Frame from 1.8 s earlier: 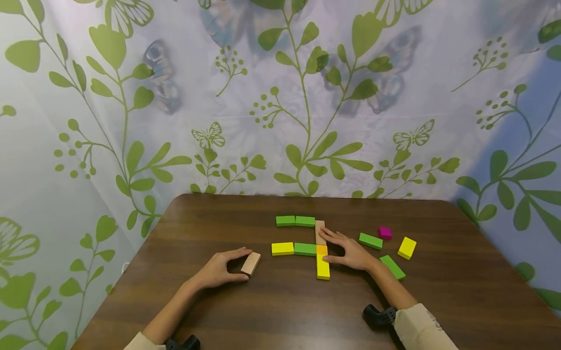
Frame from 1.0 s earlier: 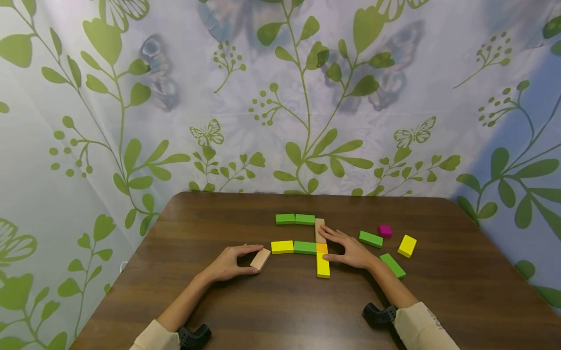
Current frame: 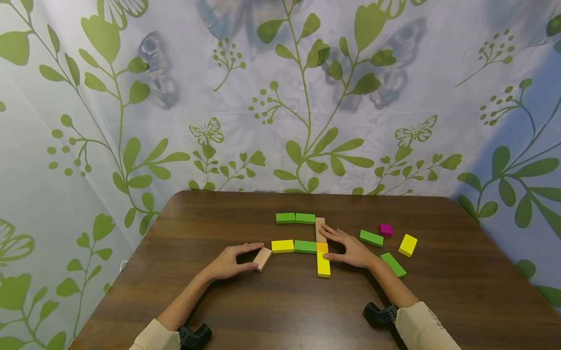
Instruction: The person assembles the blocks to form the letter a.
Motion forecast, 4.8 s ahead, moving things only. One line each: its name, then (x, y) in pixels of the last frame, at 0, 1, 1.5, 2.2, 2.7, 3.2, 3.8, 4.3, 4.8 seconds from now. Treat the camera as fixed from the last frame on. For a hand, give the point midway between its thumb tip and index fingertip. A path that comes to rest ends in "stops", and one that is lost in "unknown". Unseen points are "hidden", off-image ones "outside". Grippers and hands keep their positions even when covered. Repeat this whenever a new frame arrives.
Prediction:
left hand: (263, 256) (263, 256) (268, 245) (282, 246) (282, 248) (282, 248) (276, 251) (264, 260) (264, 263)
right hand: (326, 243) (375, 232) (373, 234) (372, 237) stops

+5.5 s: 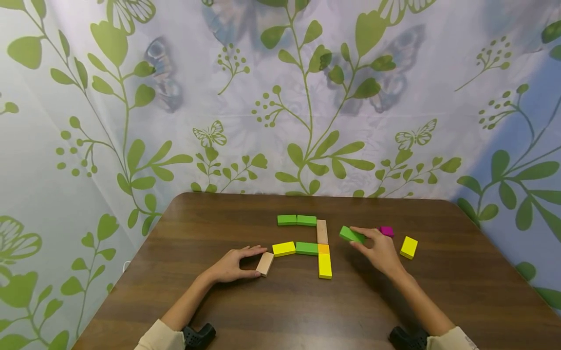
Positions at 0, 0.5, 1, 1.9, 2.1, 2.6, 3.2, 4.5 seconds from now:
green block: (352, 235) (282, 279) (276, 285) stops
green block: (391, 268) (391, 268) (391, 268) (391, 268) (391, 268) (391, 268) (392, 266) (333, 282)
right hand: (355, 238) (283, 280) (276, 287) (278, 284) (290, 278) (373, 256) (398, 269) (341, 285)

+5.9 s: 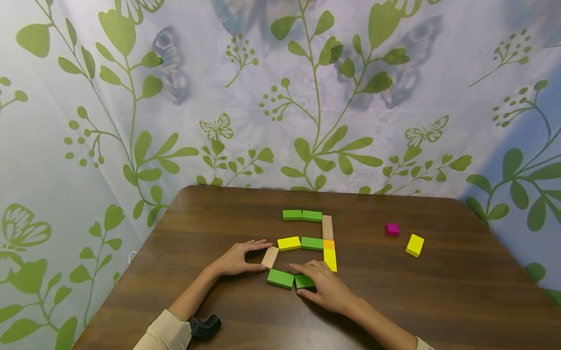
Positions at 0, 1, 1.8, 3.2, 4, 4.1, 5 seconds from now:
magenta cube: (393, 229) (393, 229) (393, 229) (380, 239) (336, 281) (334, 282) (331, 283)
right hand: (297, 280) (294, 284) (352, 242) (386, 242) (341, 284) stops

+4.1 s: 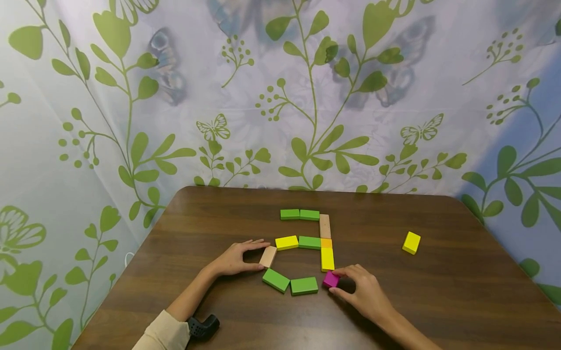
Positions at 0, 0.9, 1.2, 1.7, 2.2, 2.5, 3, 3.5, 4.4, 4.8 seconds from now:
yellow block: (411, 243) (411, 243) (411, 243) (411, 243) (411, 243) (411, 243) (411, 243) (411, 244) (353, 280) (351, 284)
right hand: (336, 284) (336, 284) (334, 285) (331, 284) (331, 283) (334, 281) (384, 244) (416, 242) (358, 279) (355, 285)

